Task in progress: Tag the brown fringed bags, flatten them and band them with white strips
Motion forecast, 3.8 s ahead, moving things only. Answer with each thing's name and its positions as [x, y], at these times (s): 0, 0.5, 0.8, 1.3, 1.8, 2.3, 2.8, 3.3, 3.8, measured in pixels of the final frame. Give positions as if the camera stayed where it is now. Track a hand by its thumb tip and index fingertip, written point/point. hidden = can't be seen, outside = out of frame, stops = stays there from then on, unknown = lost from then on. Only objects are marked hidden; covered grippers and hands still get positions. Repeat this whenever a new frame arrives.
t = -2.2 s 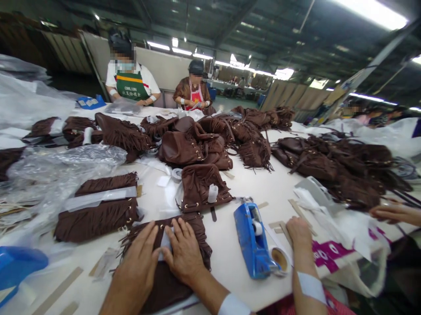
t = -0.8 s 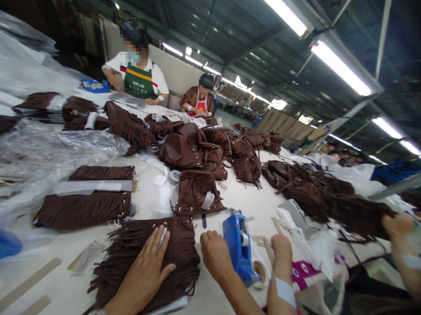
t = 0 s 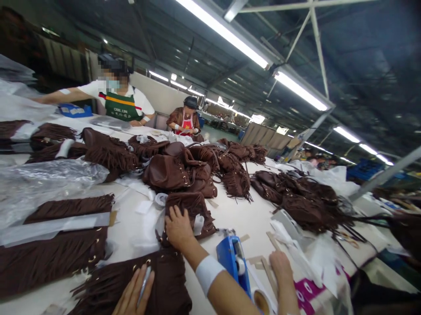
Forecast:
small brown fringed bag with white tag: [192, 214] [215, 213] stops
left hand: [155, 310]/[153, 279] outside/[154, 278] outside/[153, 278] outside/[154, 277] outside/[154, 277] outside/[154, 278] outside/[154, 279] outside/[154, 277] outside/[153, 280]
right hand: [168, 228]/[166, 217] [177, 229]/[175, 222] [176, 292]/[176, 270] [167, 250]/[164, 247] [200, 262]/[202, 264] outside outside [187, 262]/[181, 254] outside

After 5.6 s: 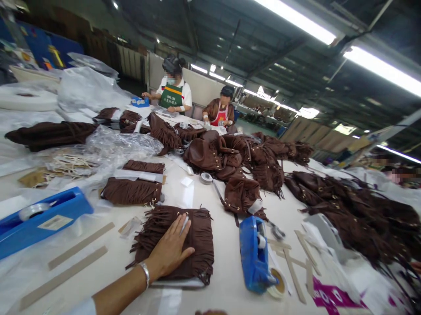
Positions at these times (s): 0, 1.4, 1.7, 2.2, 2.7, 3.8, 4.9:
long translucent white strip: [186, 194] [187, 193] [187, 194] [184, 196] [186, 197] [189, 196] [184, 218]
left hand: [192, 247]/[191, 222] [193, 246]/[191, 221] [192, 246]/[192, 221] [190, 248]/[191, 218] [179, 233]/[191, 220] [190, 244]/[194, 220] [177, 235]/[189, 225]

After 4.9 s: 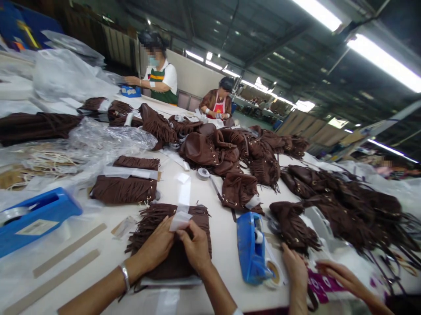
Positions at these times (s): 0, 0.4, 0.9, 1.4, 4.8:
long translucent white strip: [181, 217] [178, 226] [172, 268] [172, 270] [175, 273]
left hand: [174, 236]/[186, 225] [172, 233]/[177, 215] [169, 236]/[184, 226] [169, 237]/[184, 227] [168, 241]/[186, 232]
right hand: [181, 232]/[178, 230] [179, 252]/[177, 250] outside outside outside

